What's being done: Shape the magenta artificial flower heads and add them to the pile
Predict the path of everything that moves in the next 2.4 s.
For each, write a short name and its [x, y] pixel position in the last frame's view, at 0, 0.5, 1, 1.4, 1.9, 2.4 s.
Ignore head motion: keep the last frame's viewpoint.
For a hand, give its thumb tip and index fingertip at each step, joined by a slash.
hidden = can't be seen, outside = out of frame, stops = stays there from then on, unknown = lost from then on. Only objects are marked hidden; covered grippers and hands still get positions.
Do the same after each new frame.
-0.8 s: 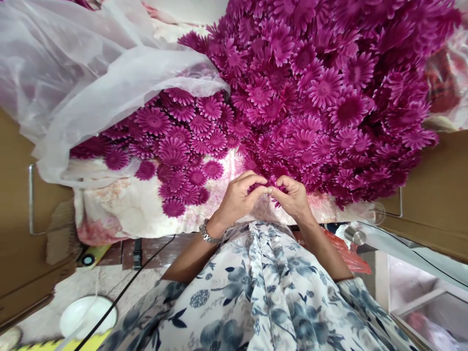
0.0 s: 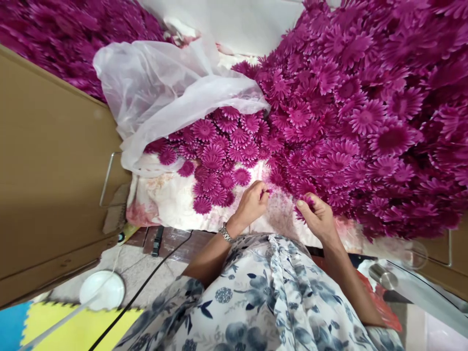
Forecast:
magenta flower head: [268, 192] [283, 197] [271, 201] [271, 201] hidden hidden
large heap of magenta flowers: [366, 122] [366, 122] [366, 122] [366, 122] [366, 122] [375, 116]
left hand: [264, 193]/[265, 195] [284, 194]/[287, 187] [242, 183]/[248, 178] [248, 184]/[254, 184] [274, 189]/[279, 191] [319, 182]/[297, 147]
right hand: [299, 203]/[306, 212] [286, 199]/[285, 192] [307, 199]/[307, 195] [305, 201]/[305, 198] [335, 206]/[334, 202] [335, 193]/[353, 186]

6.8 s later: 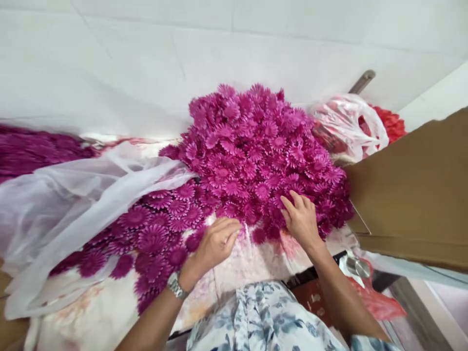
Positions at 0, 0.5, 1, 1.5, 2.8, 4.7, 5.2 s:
left hand: [235, 230]/[243, 230] [217, 246]/[225, 242] [176, 268]/[183, 260] [174, 272]/[182, 263] [193, 298]/[200, 288] [218, 282]/[222, 266] [222, 270]/[223, 249]
right hand: [283, 210]/[279, 202] [254, 237]/[249, 234] [242, 254]/[237, 253] [213, 247]/[208, 245] [234, 231]/[238, 229] [219, 278]/[208, 256] [226, 283]/[212, 256]

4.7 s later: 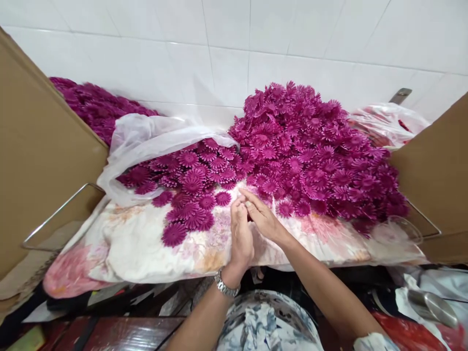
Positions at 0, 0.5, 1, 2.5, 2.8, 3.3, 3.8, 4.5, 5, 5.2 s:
left hand: [243, 207]/[248, 201] [249, 196]/[252, 185] [258, 194]/[265, 187] [276, 204]/[289, 200] [265, 207]/[278, 196] [264, 205]/[276, 197] unknown
right hand: [246, 199]/[238, 188] [254, 198]/[242, 183] [263, 183]/[253, 174] [276, 204]/[272, 176] [275, 230]/[269, 195] [269, 228]/[267, 193] [262, 237]/[258, 194] [254, 211]/[251, 189] [292, 209]/[288, 204] [273, 214]/[269, 210]

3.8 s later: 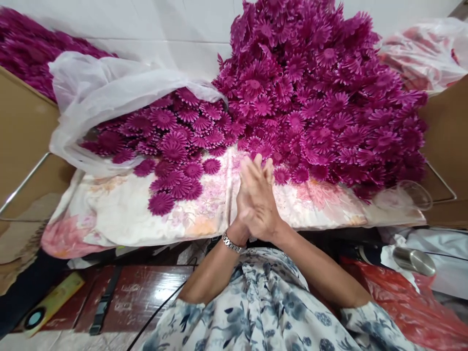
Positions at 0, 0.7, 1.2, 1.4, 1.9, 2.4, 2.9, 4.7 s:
magenta flower head stack: hidden hidden [240, 185] [243, 187] [248, 191] [259, 195] [249, 191] hidden
right hand: [242, 209]/[239, 158] [237, 179]/[235, 153] [286, 177]/[282, 171] [261, 182]/[258, 177] [255, 191]/[259, 179] [264, 193]/[264, 197] [395, 189]/[399, 185] [214, 198]/[217, 154]

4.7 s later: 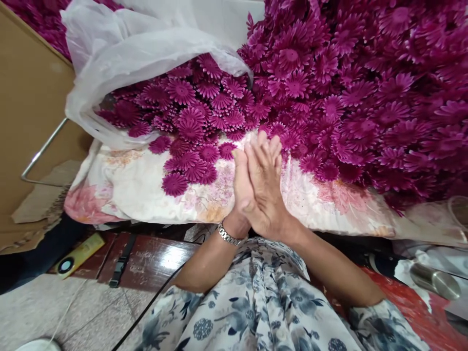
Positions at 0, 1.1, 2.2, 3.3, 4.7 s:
magenta flower head stack: hidden [266, 172] hidden [262, 169] [253, 172]
right hand: [238, 190]/[245, 137] [265, 181]/[266, 163] [250, 169]/[251, 113] [262, 174]/[265, 168] [302, 148]/[299, 144]

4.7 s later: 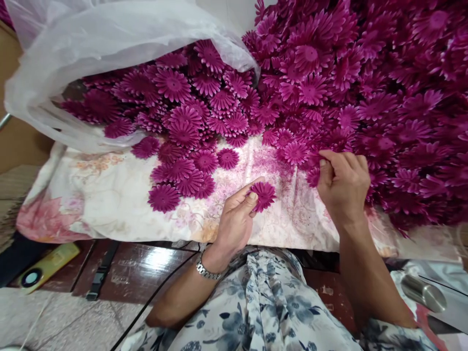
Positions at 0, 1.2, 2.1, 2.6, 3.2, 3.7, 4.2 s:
magenta flower head stack: [262, 195] [269, 201] [259, 195] [262, 198] [261, 203] [263, 188] [259, 203]
left hand: [261, 192]/[262, 180] [276, 198]/[277, 184] [259, 189]/[262, 177] [266, 195]/[267, 180] [266, 195]/[268, 182] [259, 188]/[264, 186] [262, 199]/[261, 197]
right hand: [316, 168]/[313, 163] [274, 194]/[279, 201] [323, 140]/[321, 138] [271, 186]/[272, 195] [262, 197]/[263, 204] [275, 179]/[274, 187] [268, 196]/[271, 204]

